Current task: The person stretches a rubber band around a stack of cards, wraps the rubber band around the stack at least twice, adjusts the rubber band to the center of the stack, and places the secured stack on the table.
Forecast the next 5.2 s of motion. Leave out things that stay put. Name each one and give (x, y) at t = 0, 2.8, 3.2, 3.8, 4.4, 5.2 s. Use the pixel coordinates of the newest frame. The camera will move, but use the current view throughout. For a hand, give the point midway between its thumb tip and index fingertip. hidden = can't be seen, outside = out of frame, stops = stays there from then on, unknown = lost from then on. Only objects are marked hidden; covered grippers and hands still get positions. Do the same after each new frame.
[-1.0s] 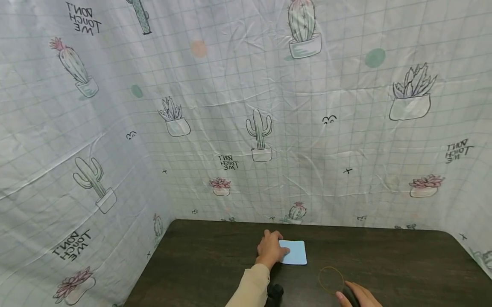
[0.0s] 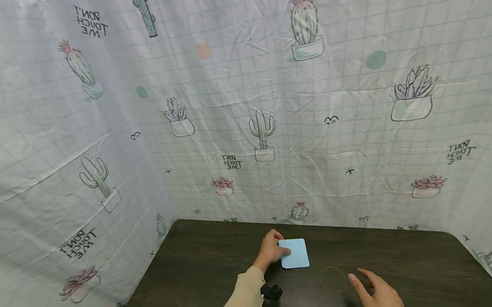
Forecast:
stack of light blue cards: (294, 253) (287, 283) (287, 284) (288, 286) (291, 287) (292, 287)
yellow rubber band: (334, 280) (334, 280) (333, 279) (332, 279) (341, 266) (347, 260)
left hand: (294, 245) (287, 271) (287, 271) (288, 271) (290, 271) (292, 273)

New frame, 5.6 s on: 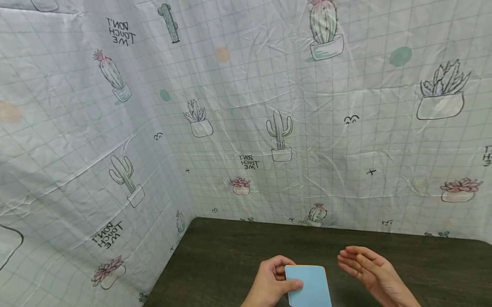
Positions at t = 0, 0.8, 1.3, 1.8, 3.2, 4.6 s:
stack of light blue cards: (307, 287) (304, 268) (314, 268) (311, 262) (305, 250) (305, 249)
yellow rubber band: (358, 261) (338, 261) (321, 263) (319, 262) (313, 260) (309, 260)
left hand: (306, 271) (305, 258) (314, 257) (312, 252) (304, 243) (306, 242)
right hand: (359, 250) (341, 254) (329, 254) (326, 257) (320, 290) (305, 293)

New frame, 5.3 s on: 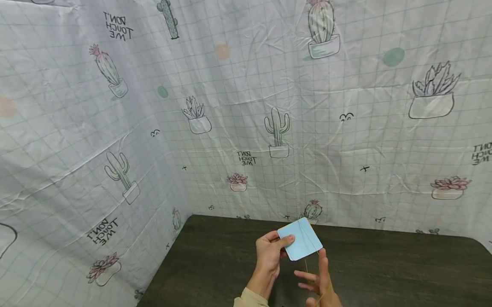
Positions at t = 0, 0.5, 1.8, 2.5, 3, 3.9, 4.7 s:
stack of light blue cards: (300, 239) (295, 234) (298, 242) (306, 258) (307, 263) (309, 268) (313, 276)
yellow rubber band: (305, 247) (303, 244) (304, 249) (312, 264) (315, 267) (315, 271) (319, 277)
left hand: (300, 234) (296, 230) (299, 235) (307, 248) (309, 253) (310, 258) (313, 265)
right hand: (321, 272) (336, 259) (330, 248) (326, 257) (321, 254) (325, 251) (316, 260)

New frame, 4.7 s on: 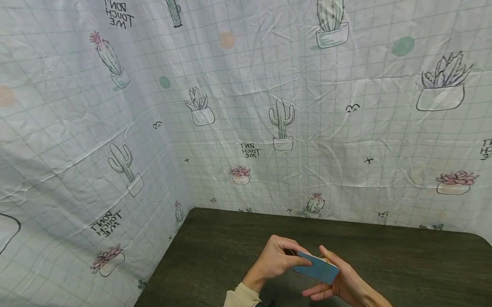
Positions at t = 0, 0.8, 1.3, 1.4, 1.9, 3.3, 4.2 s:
stack of light blue cards: (316, 268) (312, 260) (309, 254) (309, 251) (306, 246) (308, 245) (308, 250)
yellow rubber band: (322, 269) (320, 261) (316, 254) (313, 252) (312, 245) (314, 244) (315, 250)
left hand: (316, 257) (314, 248) (311, 242) stops
right hand: (319, 252) (325, 249) (327, 247) (327, 247) (322, 248) (326, 247) (332, 242)

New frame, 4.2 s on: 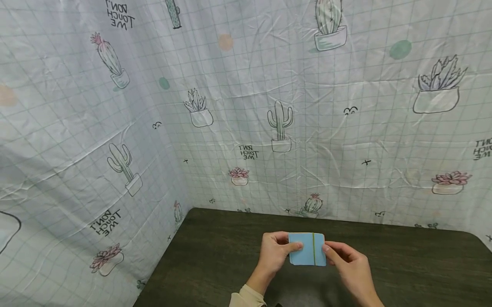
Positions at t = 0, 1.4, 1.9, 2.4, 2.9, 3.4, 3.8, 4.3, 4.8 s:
stack of light blue cards: (307, 249) (307, 244) (305, 246) (305, 247) (309, 239) (307, 237) (308, 238) (304, 246) (303, 245)
yellow rubber band: (314, 249) (313, 245) (310, 247) (309, 247) (313, 238) (311, 236) (311, 237) (306, 247) (304, 246)
left hand: (309, 239) (319, 226) (321, 229) (315, 229) (321, 238) (321, 238) (320, 242) (318, 230) (312, 227)

